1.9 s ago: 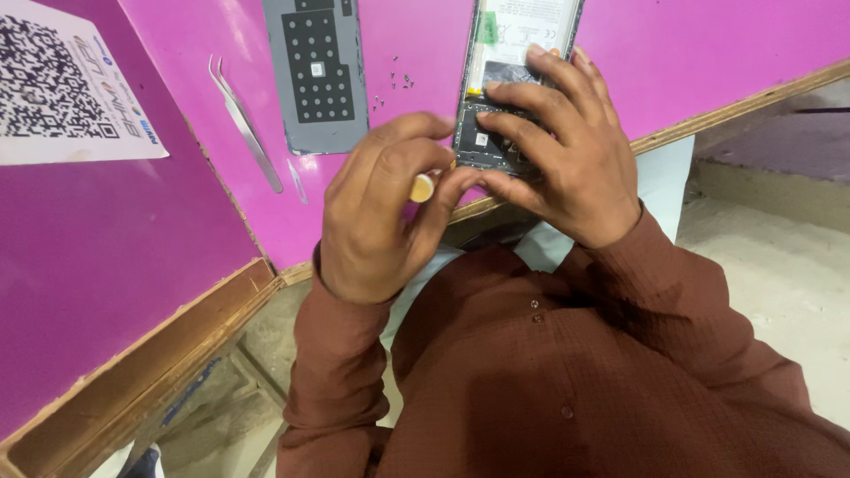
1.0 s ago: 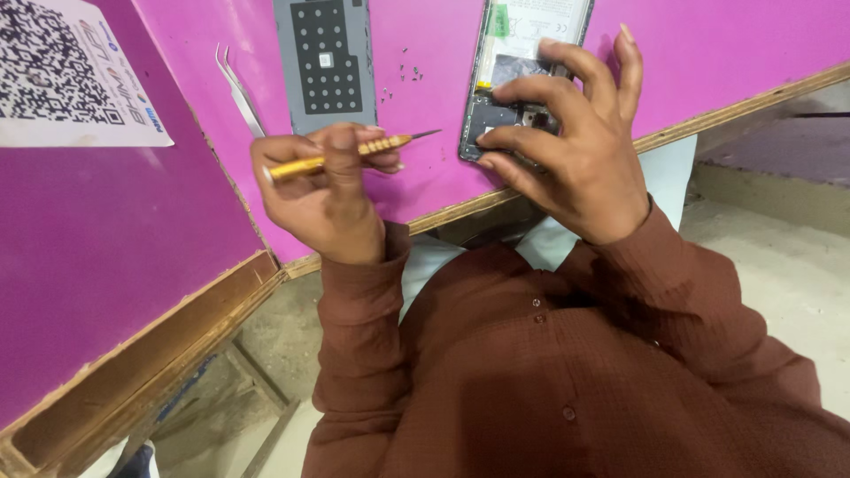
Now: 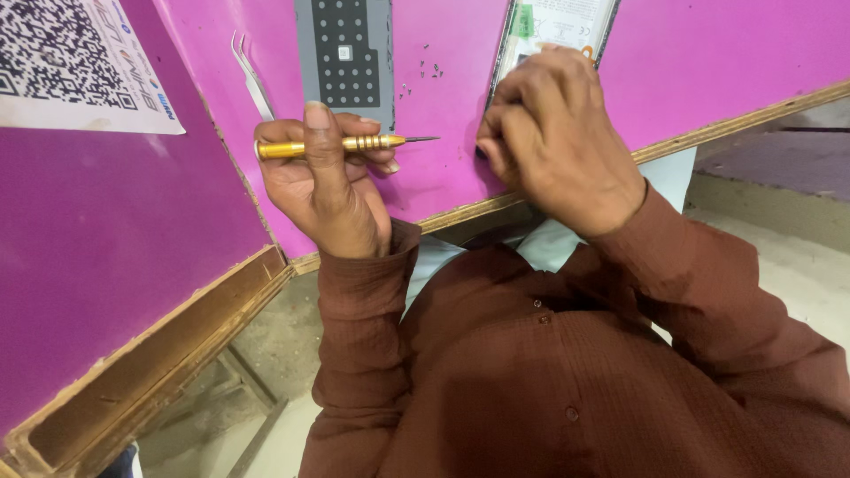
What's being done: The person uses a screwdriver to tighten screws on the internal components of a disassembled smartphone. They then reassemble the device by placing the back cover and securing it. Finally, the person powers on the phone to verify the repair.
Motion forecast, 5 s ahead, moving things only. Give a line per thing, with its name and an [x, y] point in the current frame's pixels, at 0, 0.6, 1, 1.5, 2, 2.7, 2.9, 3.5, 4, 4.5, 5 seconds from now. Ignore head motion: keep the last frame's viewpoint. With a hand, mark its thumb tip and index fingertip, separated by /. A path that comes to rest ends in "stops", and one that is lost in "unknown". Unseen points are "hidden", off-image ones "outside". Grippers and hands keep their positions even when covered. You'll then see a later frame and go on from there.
gold precision screwdriver: [345, 145] [337, 144] [396, 135] [450, 117] [471, 120] [511, 120] [508, 113] [499, 90] [529, 93] [530, 86] [492, 52]
left hand: [315, 115]/[313, 130] [299, 116]/[303, 129] [394, 128]/[333, 77] [465, 125]/[410, 87] [482, 125]/[444, 92] [503, 109]/[527, 72] [537, 102]/[577, 63] [526, 94]/[504, 28] [521, 94]/[556, 40] [553, 104]/[551, 51] [534, 81]/[534, 23]
right hand: [474, 134]/[503, 123] [505, 93]/[491, 56] [517, 183]/[547, 92] [529, 175]/[554, 88] [527, 177]/[554, 89] [529, 174]/[569, 74] [528, 174]/[570, 74] [529, 173]/[571, 72] [527, 173]/[570, 74] stops

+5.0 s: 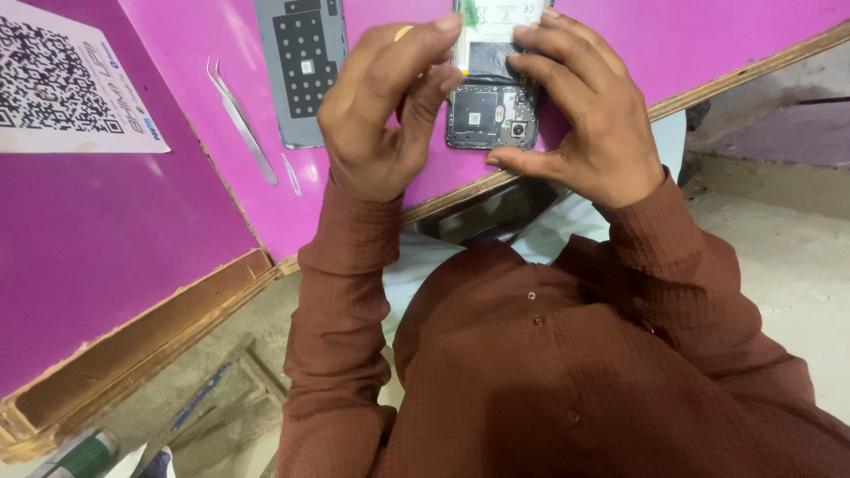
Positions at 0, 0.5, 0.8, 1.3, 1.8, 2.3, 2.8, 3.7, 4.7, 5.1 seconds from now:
gold precision screwdriver: [413, 48] [428, 71] [435, 66] [403, 77] [422, 76] [413, 92] [412, 87] [400, 78] [297, 147] [312, 148]
opened smartphone with exposed battery: [499, 37] [500, 38] [499, 37] [498, 37] [498, 38] [498, 38] [497, 37] [497, 35] [482, 25] [476, 26]
left hand: [462, 71]/[441, 16] [465, 88]/[423, 34] [438, 68]/[432, 17] [454, 73]/[401, 22] [453, 71]/[425, 31] [467, 76]/[423, 21] [468, 72]/[415, 27] [435, 52]/[391, 33] [298, 165]/[274, 197] [313, 166]/[290, 199]
right hand: [489, 158]/[521, 67] [489, 160]/[521, 67] [490, 158]/[520, 66] [490, 158]/[520, 66] [495, 158]/[520, 65] [495, 159]/[521, 64] [496, 158]/[520, 65] [496, 160]/[520, 65] [468, 102]/[452, 89] [457, 99]/[444, 74]

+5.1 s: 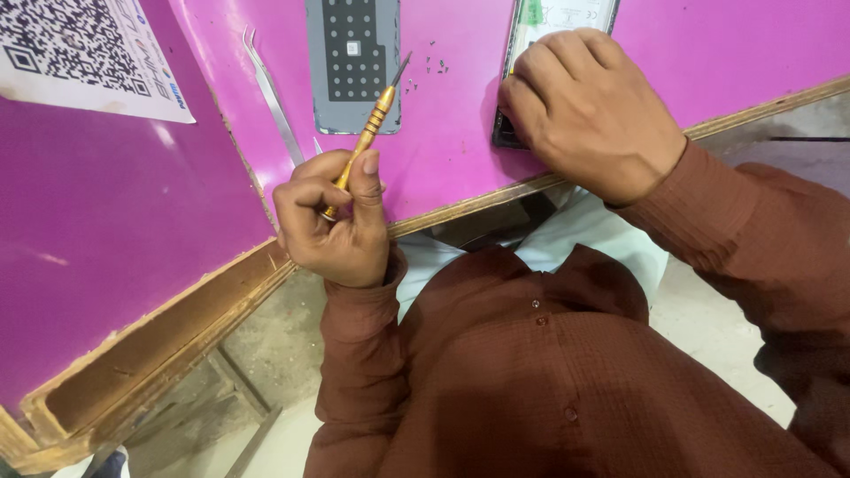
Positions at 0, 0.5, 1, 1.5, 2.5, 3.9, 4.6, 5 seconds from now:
gold precision screwdriver: [368, 135] [369, 135] [374, 136] [377, 134] [442, 127] [308, 118] [427, 130] [549, 65]
left hand: [366, 154]/[336, 187] [371, 153]/[339, 189] [378, 155]/[346, 189] [381, 155]/[346, 188] [435, 155]/[416, 141] [293, 131]/[285, 131] [448, 158]/[416, 107] [561, 77]/[532, 31]
right hand: [524, 101]/[514, 74] [515, 102]/[520, 87] [514, 103]/[528, 84] [508, 82]/[524, 63] [534, 166]/[582, 60] [447, 94]/[458, 69] [535, 176]/[574, 69] [521, 161]/[583, 54]

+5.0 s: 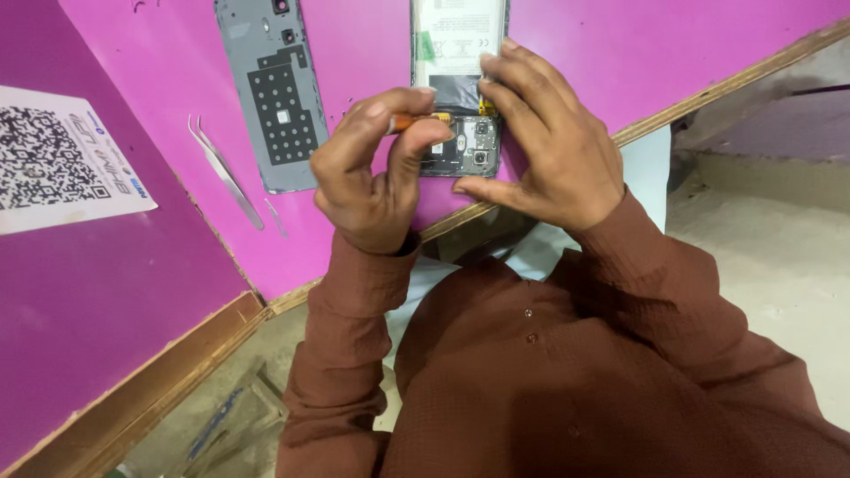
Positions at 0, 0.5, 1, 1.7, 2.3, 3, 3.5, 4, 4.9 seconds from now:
gold precision screwdriver: [417, 121] [414, 119] [414, 117] [427, 105] [449, 73] [442, 66] [436, 63] [442, 77] [426, 68]
opened smartphone with exposed battery: [457, 65] [461, 68] [463, 69] [462, 69] [472, 67] [472, 66] [474, 63] [468, 67] [465, 60]
left hand: [443, 123]/[380, 102] [438, 124]/[378, 108] [433, 118]/[374, 105] [433, 112]/[403, 83] [488, 85]/[445, 51] [476, 87]/[426, 66] [465, 76]/[428, 56] [471, 88]/[430, 57] [446, 69]/[410, 51]

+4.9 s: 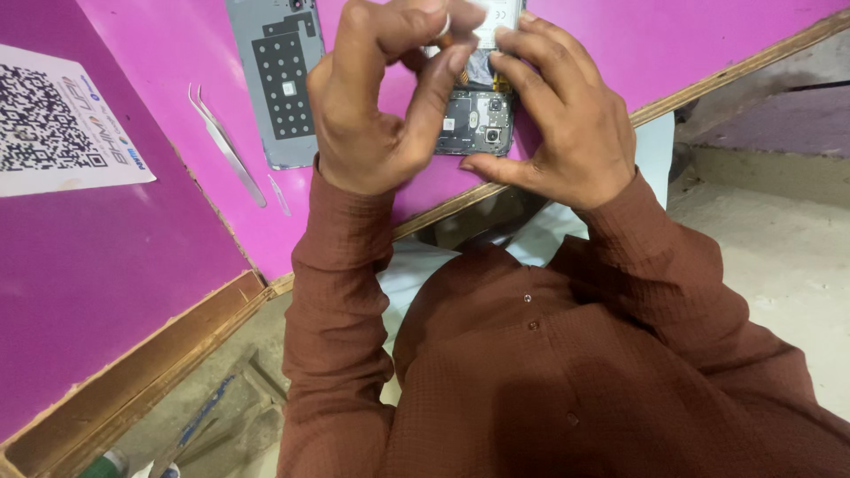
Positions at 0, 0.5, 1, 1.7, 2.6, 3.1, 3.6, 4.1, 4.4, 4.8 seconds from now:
gold precision screwdriver: [445, 41] [441, 45] [427, 37] hidden hidden hidden hidden [393, 103] [410, 159] [416, 160]
opened smartphone with exposed battery: [478, 41] [479, 44] [471, 42] [466, 43] [457, 44] [442, 47] [442, 47] [470, 45] stops
left hand: [464, 44]/[430, 22] [475, 47]/[430, 17] [440, 12]/[402, 10] outside/[305, 24] [332, 2]/[290, 21] outside/[198, 11] outside [380, 93]/[330, 89] [407, 154]/[362, 154] [410, 156]/[363, 160]
right hand: [466, 163]/[497, 64] [466, 167]/[498, 66] [467, 163]/[494, 73] [478, 100]/[484, 94] [476, 95]/[490, 79] [447, 93]/[458, 76] [410, 75]/[407, 61] [471, 174]/[492, 107] [475, 171]/[494, 114] [477, 171]/[496, 115]

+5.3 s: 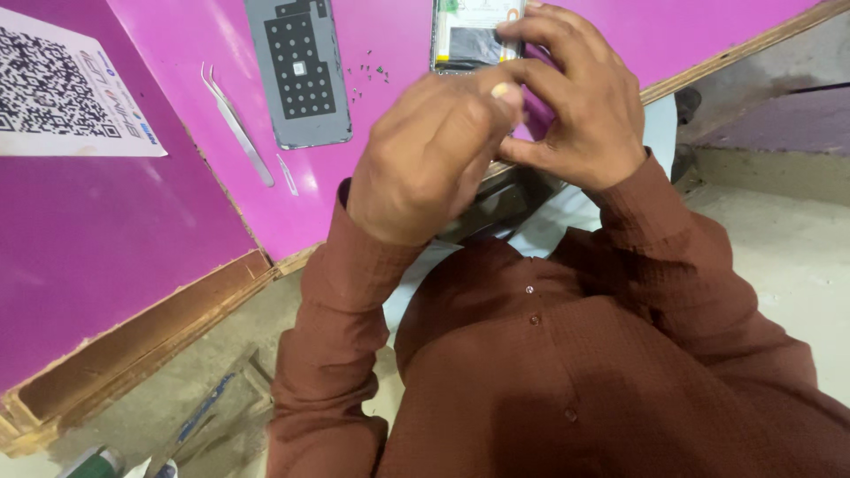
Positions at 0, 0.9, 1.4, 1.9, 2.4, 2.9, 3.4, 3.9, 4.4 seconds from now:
gold precision screwdriver: [502, 96] [468, 80] [477, 87] [472, 94] [466, 110] [448, 107] [447, 102] [462, 113] [452, 125]
opened smartphone with exposed battery: [478, 23] [478, 24] [481, 24] [477, 26] [473, 22] [471, 6] [448, 28] [458, 31] [456, 36]
left hand: [506, 113]/[507, 86] [490, 106]/[463, 80] [492, 110]/[473, 88] [499, 111]/[469, 89] [488, 121]/[461, 92] [483, 113]/[435, 84] [482, 111]/[436, 73] [480, 134]/[443, 87] [483, 131]/[438, 110]
right hand: [494, 134]/[508, 84] [490, 140]/[507, 87] [490, 139]/[503, 84] [485, 140]/[504, 88] [478, 138]/[525, 11] [481, 148]/[510, 13] [492, 164]/[492, 41] [484, 165]/[495, 39] [491, 166]/[496, 44]

